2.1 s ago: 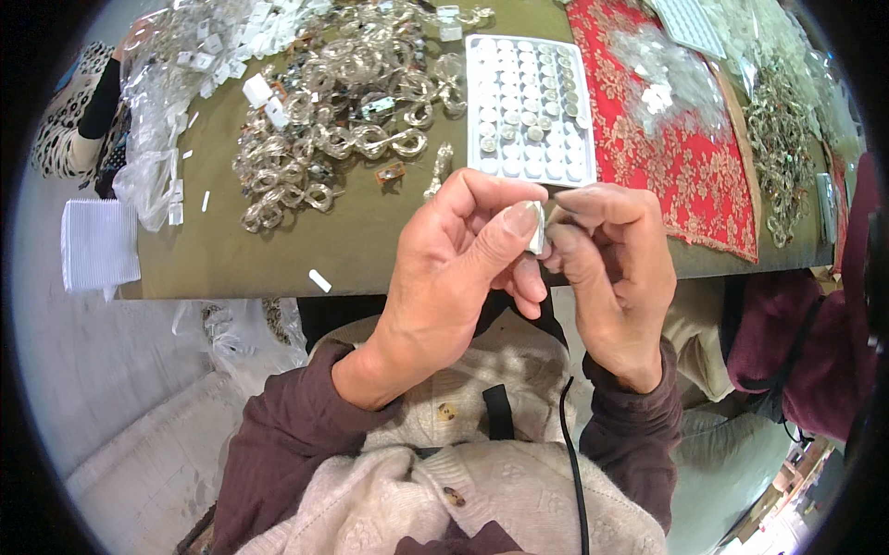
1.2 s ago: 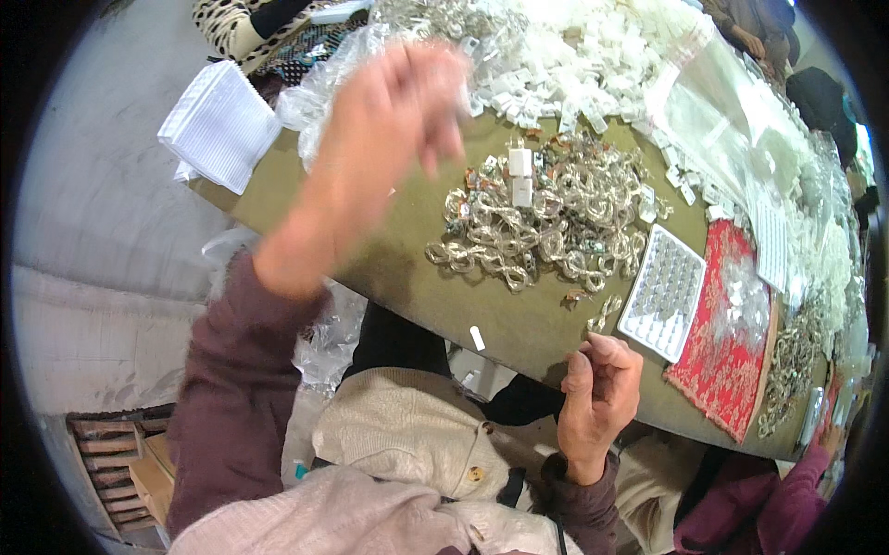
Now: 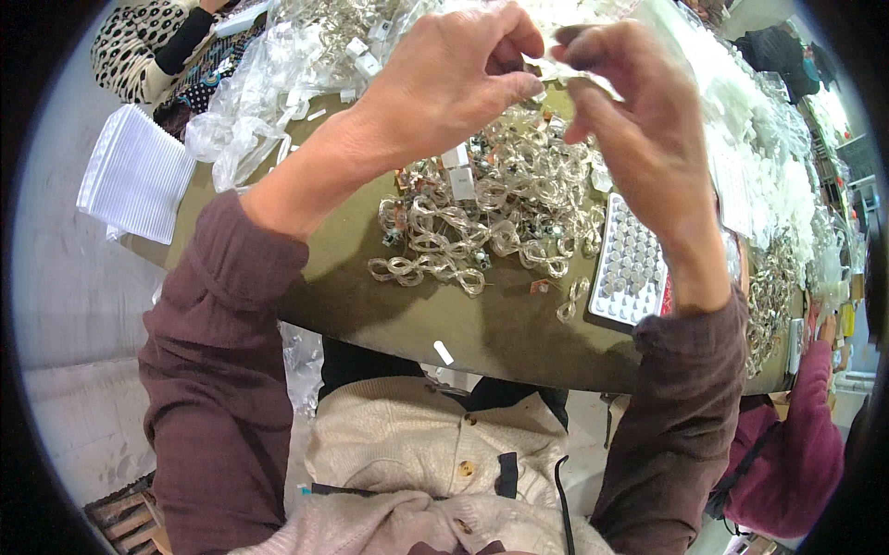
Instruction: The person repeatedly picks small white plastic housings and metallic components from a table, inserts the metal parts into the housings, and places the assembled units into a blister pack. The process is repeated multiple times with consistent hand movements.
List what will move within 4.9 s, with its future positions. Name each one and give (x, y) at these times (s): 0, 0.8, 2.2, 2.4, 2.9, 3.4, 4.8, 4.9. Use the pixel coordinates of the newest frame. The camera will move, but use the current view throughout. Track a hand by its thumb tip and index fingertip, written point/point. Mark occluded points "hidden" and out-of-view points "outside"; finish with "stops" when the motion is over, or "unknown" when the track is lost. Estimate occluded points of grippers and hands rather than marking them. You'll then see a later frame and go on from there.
white plastic battery housing: hidden hidden (585, 173) (600, 154) (610, 160) (600, 144) (576, 138) (594, 150)
small circuit board with wire: hidden (632, 92) (598, 175) (618, 170) (612, 181) (596, 172) (573, 173) (587, 183)
left hand: (536, 78)/(536, 55) (575, 43)/(566, 53) (591, 165)/(589, 158) (604, 168)/(608, 149) (600, 186)/(599, 157) (601, 183)/(590, 163) (571, 140)/(577, 140) (579, 144)/(598, 153)
right hand: (577, 80)/(570, 63) (642, 110)/(644, 93) (603, 188)/(608, 178) (622, 180)/(618, 175) (623, 190)/(612, 187) (605, 197)/(602, 180) (582, 190)/(592, 178) (599, 203)/(604, 178)

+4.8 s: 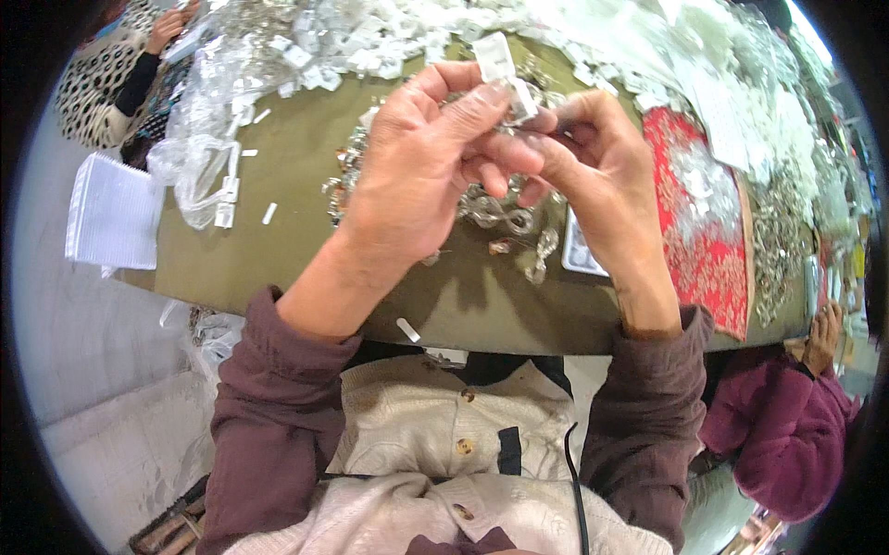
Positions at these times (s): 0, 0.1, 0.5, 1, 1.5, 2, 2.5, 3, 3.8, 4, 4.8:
white plastic battery housing: (504, 78) (525, 85) (563, 186) (569, 130) (546, 165) (561, 226) (567, 225) (571, 227) (565, 233) (564, 231) (565, 224)
small circuit board with wire: (511, 117) (524, 123) (544, 143) (568, 169) (539, 207) (541, 223) (543, 238) (551, 239) (545, 248) (543, 248) (546, 241)
silver button cell battery: hidden hidden hidden hidden hidden (586, 247) (557, 252) (572, 261) hidden hidden hidden
small coiled wire bundle: (539, 255) (539, 255) (529, 263) (517, 286) (522, 255) (512, 304) hidden hidden hidden hidden hidden
left hand: (495, 80)/(510, 80) (501, 81)/(534, 89) (566, 184)/(562, 187) (563, 133)/(570, 130) (542, 174)/(542, 166) (547, 233)/(549, 221) (550, 249)/(554, 224) (552, 256)/(551, 222) (552, 261)/(547, 237) (551, 260)/(546, 235) (548, 256)/(546, 222)
right hand: (525, 134)/(540, 120) (545, 144)/(552, 117) (654, 246)/(656, 232) (602, 238)/(610, 225) (607, 249)/(603, 230) (603, 249)/(606, 237) (563, 266)/(570, 254) (579, 266)/(589, 249) (606, 234)/(610, 218) (603, 237)/(603, 223) (577, 269)/(588, 251)

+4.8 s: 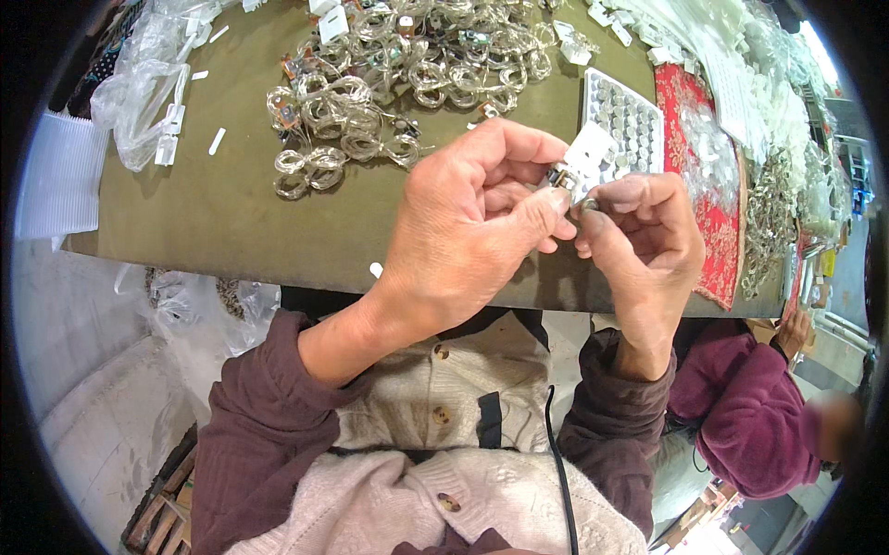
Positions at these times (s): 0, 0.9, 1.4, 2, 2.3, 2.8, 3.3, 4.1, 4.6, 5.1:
white plastic battery housing: (582, 161) (582, 169) (583, 183) (572, 196) (557, 202) (554, 174) (530, 198) (533, 210) (552, 209) (558, 220)
small circuit board with wire: (558, 178) (562, 182) (567, 194) (557, 198) (547, 190) hidden hidden hidden hidden hidden
left hand: (562, 195)/(557, 156) (563, 204)/(555, 162) (564, 221)/(569, 180) (554, 218)/(551, 178) (552, 208)/(550, 164) (531, 147)/(550, 136) (495, 154)/(525, 156) (510, 162)/(538, 172) (541, 162)/(560, 173) (560, 201)/(554, 191)
right hand: (586, 215)/(601, 195) (580, 211)/(602, 193) (580, 214)/(609, 193) (589, 193)/(603, 172) (560, 227)/(576, 207) (535, 205)/(565, 186) (528, 239)/(565, 218) (698, 227)/(702, 220) (582, 233)/(594, 218) (570, 231)/(575, 220)

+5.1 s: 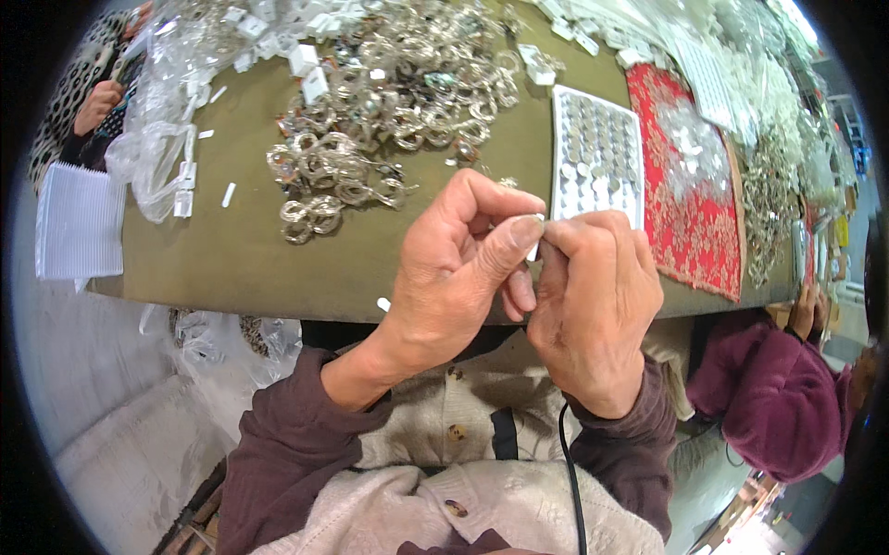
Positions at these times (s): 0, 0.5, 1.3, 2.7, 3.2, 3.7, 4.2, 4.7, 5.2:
white plastic battery housing: (535, 239) (508, 275) hidden hidden hidden hidden hidden hidden hidden
white plastic battery housing: hidden hidden hidden hidden hidden (550, 25) (470, 24) (414, 31) (409, 37)
small circuit board with wire: hidden hidden hidden (611, 10) (640, 20) (590, 36) (545, 43) (497, 54) (502, 50)
left hand: (531, 221)/(530, 211) (496, 239)/(496, 230) outside outside outside (526, 15)/(515, 2) (476, 67)/(477, 36) (418, 69)/(420, 43) (412, 70)/(414, 40)
right hand: (551, 247)/(550, 236) (525, 268)/(523, 255) (597, 86)/(598, 83) (615, 18)/(602, 20) (646, 32)/(632, 22) (601, 52)/(597, 37) (534, 65)/(534, 53) (520, 80)/(518, 70) (526, 83)/(527, 69)

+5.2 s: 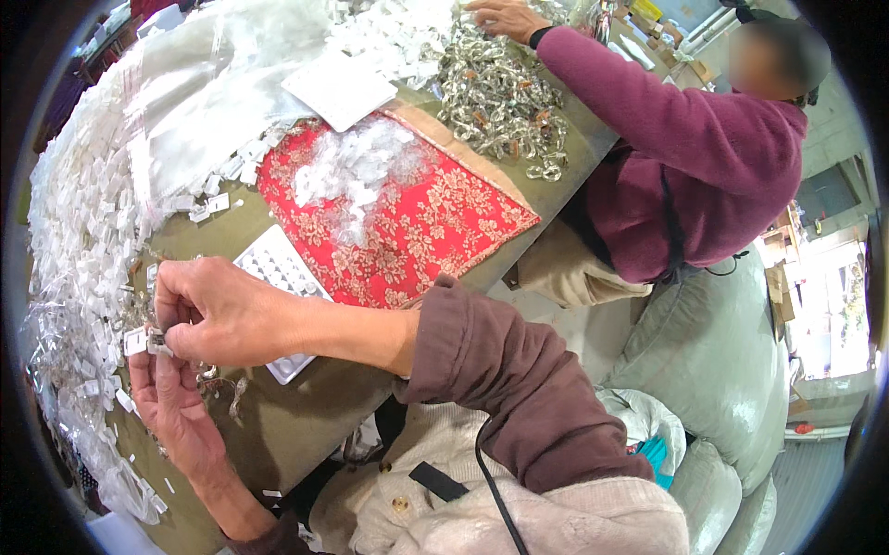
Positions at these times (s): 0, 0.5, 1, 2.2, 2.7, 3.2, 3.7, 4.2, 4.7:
white plastic battery housing: (142, 341) (134, 352) (152, 343) (160, 338) (154, 344) (163, 333) stops
small circuit board with wire: (157, 340) (162, 342) (170, 345) (181, 345) (184, 341) (186, 336) stops
left hand: (159, 362)/(147, 333) (149, 368)/(137, 338) (168, 359)/(155, 331) (170, 352)/(171, 337) (158, 351)/(158, 336) (162, 340)/(167, 327) (170, 338)/(167, 335) (172, 339)/(166, 338) (167, 337)/(168, 325)
right hand: (182, 338)/(179, 323) (184, 334)/(176, 322) (186, 328)/(186, 314) (198, 347)/(191, 328) (203, 356)/(197, 336) (203, 342)/(205, 331) (204, 338)/(210, 330) stops

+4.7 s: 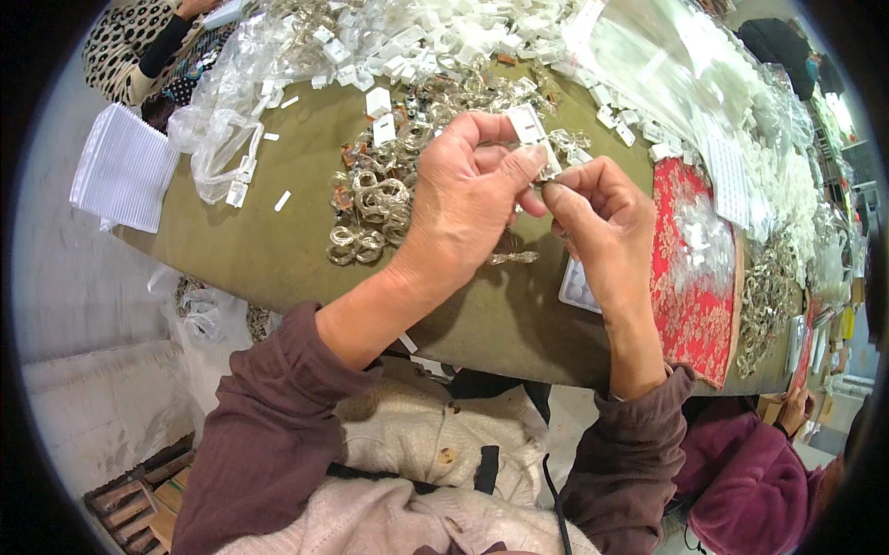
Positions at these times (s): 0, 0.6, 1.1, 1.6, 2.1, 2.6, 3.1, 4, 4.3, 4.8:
white plastic battery housing: (535, 140) (565, 146) (581, 205) (590, 192) (588, 196) (589, 200) (596, 206) (588, 189) (589, 190) (595, 207)
small circuit board with wire: (546, 175) (561, 176) (563, 186) (564, 194) (565, 202) (574, 207) (579, 214) hidden hidden (580, 216)
silver button cell battery: hidden hidden hidden (592, 252) (593, 258) (585, 221) (587, 220) hidden hidden hidden
silver button cell battery: hidden hidden hidden hidden hidden hidden hidden hidden (620, 259) (600, 233)
left hand: (543, 149)/(527, 137) (547, 151)/(578, 144) (582, 209)/(575, 201) (578, 191)/(583, 188) (571, 218)/(580, 191) (573, 224)/(580, 198) (578, 231)/(587, 207) (579, 210)/(573, 192) (581, 212)/(574, 196) (582, 235)/(579, 201)
right hand: (557, 190)/(558, 196) (629, 246)/(634, 235) (606, 277)/(616, 264) (606, 274)/(605, 249) (595, 274)/(605, 260) (584, 243)/(596, 225) (585, 235)/(601, 230) (637, 280)/(645, 272) (631, 277)/(633, 260) (603, 249)/(615, 241)

